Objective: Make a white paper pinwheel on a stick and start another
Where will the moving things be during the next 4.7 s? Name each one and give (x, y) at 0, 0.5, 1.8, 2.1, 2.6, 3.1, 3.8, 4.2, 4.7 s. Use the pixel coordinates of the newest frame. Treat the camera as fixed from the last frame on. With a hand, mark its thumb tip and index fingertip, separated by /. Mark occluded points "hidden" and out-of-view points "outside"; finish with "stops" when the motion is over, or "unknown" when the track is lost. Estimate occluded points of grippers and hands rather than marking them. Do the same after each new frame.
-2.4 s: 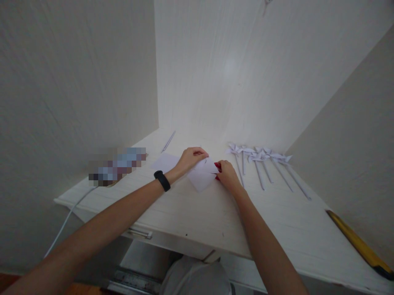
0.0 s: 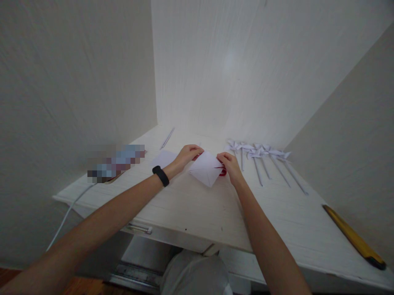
white paper square with diagonal slits: (206, 169) (208, 175) (202, 179) (200, 180) (198, 186) (198, 187) (200, 185) stops
left hand: (205, 150)/(204, 153) (209, 170)/(207, 158) (202, 164)/(205, 162) (203, 168)/(204, 163) (203, 170)/(201, 171) stops
right hand: (217, 155)/(217, 159) (218, 155)/(215, 162) (206, 164)/(206, 160) (204, 163)/(205, 158) (202, 168)/(203, 163) (202, 167)/(203, 168) (206, 166)/(204, 164) (206, 167)/(203, 167) (205, 167)/(203, 168)

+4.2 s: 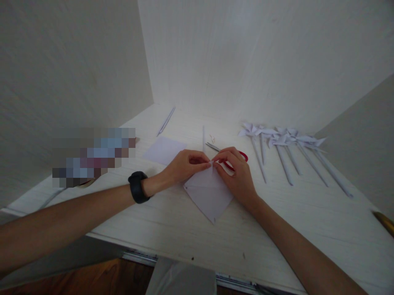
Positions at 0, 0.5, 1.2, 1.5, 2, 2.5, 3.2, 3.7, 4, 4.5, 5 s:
white paper square with diagonal slits: (210, 189) (213, 192) (210, 191) (208, 193) (205, 193) (207, 193) (202, 198) stops
right hand: (217, 163)/(214, 163) (217, 164)/(213, 165) (217, 164)/(213, 164) (213, 165)/(213, 167) (212, 166)/(213, 168) (213, 167)/(214, 169) (215, 169)/(214, 168) (216, 171)/(210, 173) (214, 171)/(212, 169) (213, 168)/(216, 173) (212, 172)/(215, 172)

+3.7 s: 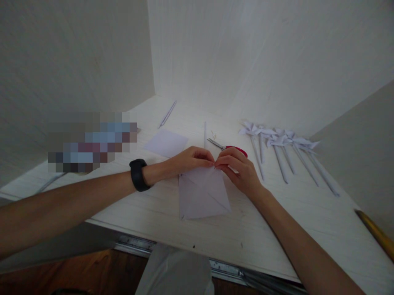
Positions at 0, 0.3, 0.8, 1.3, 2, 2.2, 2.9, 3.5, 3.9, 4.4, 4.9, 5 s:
white paper square with diagonal slits: (203, 191) (205, 190) (204, 191) (204, 192) (205, 188) (205, 187) (208, 184) (217, 203) (217, 202) (220, 201) (214, 196) (213, 194)
left hand: (216, 166)/(216, 168) (215, 165)/(215, 167) (214, 166)/(214, 168) (214, 167)/(213, 169) (215, 167)/(214, 167) (213, 164)/(212, 165) (212, 163)/(212, 163) (222, 172)/(217, 169) (223, 170)/(216, 163) (222, 168)/(215, 160) (221, 166)/(215, 160) (221, 165)/(215, 161)
right hand: (219, 165)/(214, 167) (218, 165)/(215, 163) (216, 162)/(218, 167) (214, 166)/(217, 167) (215, 164)/(218, 167) (216, 161)/(217, 164) (215, 162)/(218, 164) (223, 168)/(224, 168) (221, 171)/(221, 167) (219, 168)/(222, 168) (218, 164)/(221, 165) (218, 162)/(221, 164)

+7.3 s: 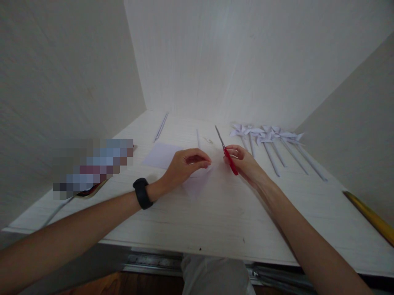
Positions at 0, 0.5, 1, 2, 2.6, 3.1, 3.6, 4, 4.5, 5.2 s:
white paper square with diagonal slits: (197, 180) (196, 178) (197, 176) (197, 175) (198, 176) (201, 197) (200, 200) (198, 207) (193, 211) (205, 199)
red-handled scissors: (227, 152) (226, 155) (223, 160) (219, 163) (220, 163) (221, 162) (224, 157) (221, 159) (219, 161) (221, 168)
left hand: (211, 164)/(209, 163) (211, 163)/(209, 163) (210, 161)/(209, 160) (207, 159)/(207, 157) (208, 160)/(207, 157) (209, 161)/(208, 157) (216, 193)/(218, 186) (217, 196)/(218, 189) (217, 197)/(216, 193) (215, 176)/(217, 176)
right hand: (224, 158)/(226, 149) (219, 158)/(224, 151) (215, 167)/(221, 155) (216, 170)/(219, 158) (222, 167)/(220, 157) (223, 166)/(221, 156) (223, 161)/(224, 153) (220, 163)/(222, 154) (221, 165)/(218, 157) (219, 168)/(215, 162)

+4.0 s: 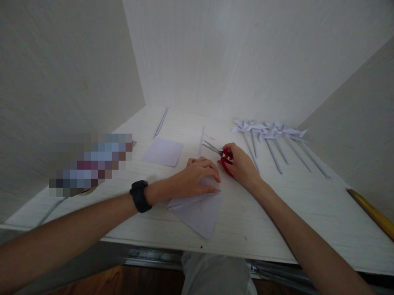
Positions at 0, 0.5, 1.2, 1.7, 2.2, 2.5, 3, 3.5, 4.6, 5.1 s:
white paper square with diagonal slits: (198, 205) (194, 209) (205, 197) (208, 192) (210, 196) (211, 196) (205, 195) (196, 179) (192, 174) (194, 174)
red-handled scissors: (223, 156) (220, 158) (222, 165) (224, 168) (224, 168) (224, 168) (224, 168) (222, 165) (215, 168) (229, 153)
left hand: (219, 193)/(219, 187) (218, 194)/(217, 191) (216, 173)/(218, 173) (214, 167)/(212, 166) (216, 169)/(212, 166) (217, 169)/(214, 167) (216, 167)/(214, 167) (212, 160)/(212, 160) (210, 154)/(208, 155) (212, 156)/(211, 157)
right hand: (221, 160)/(223, 151) (222, 162)/(219, 153) (220, 165)/(216, 159) (216, 164)/(217, 167) (216, 168)/(216, 166) (216, 168)/(218, 167) (214, 169)/(218, 169) (221, 160)/(224, 154) (220, 174)/(215, 163) (221, 160)/(229, 147)

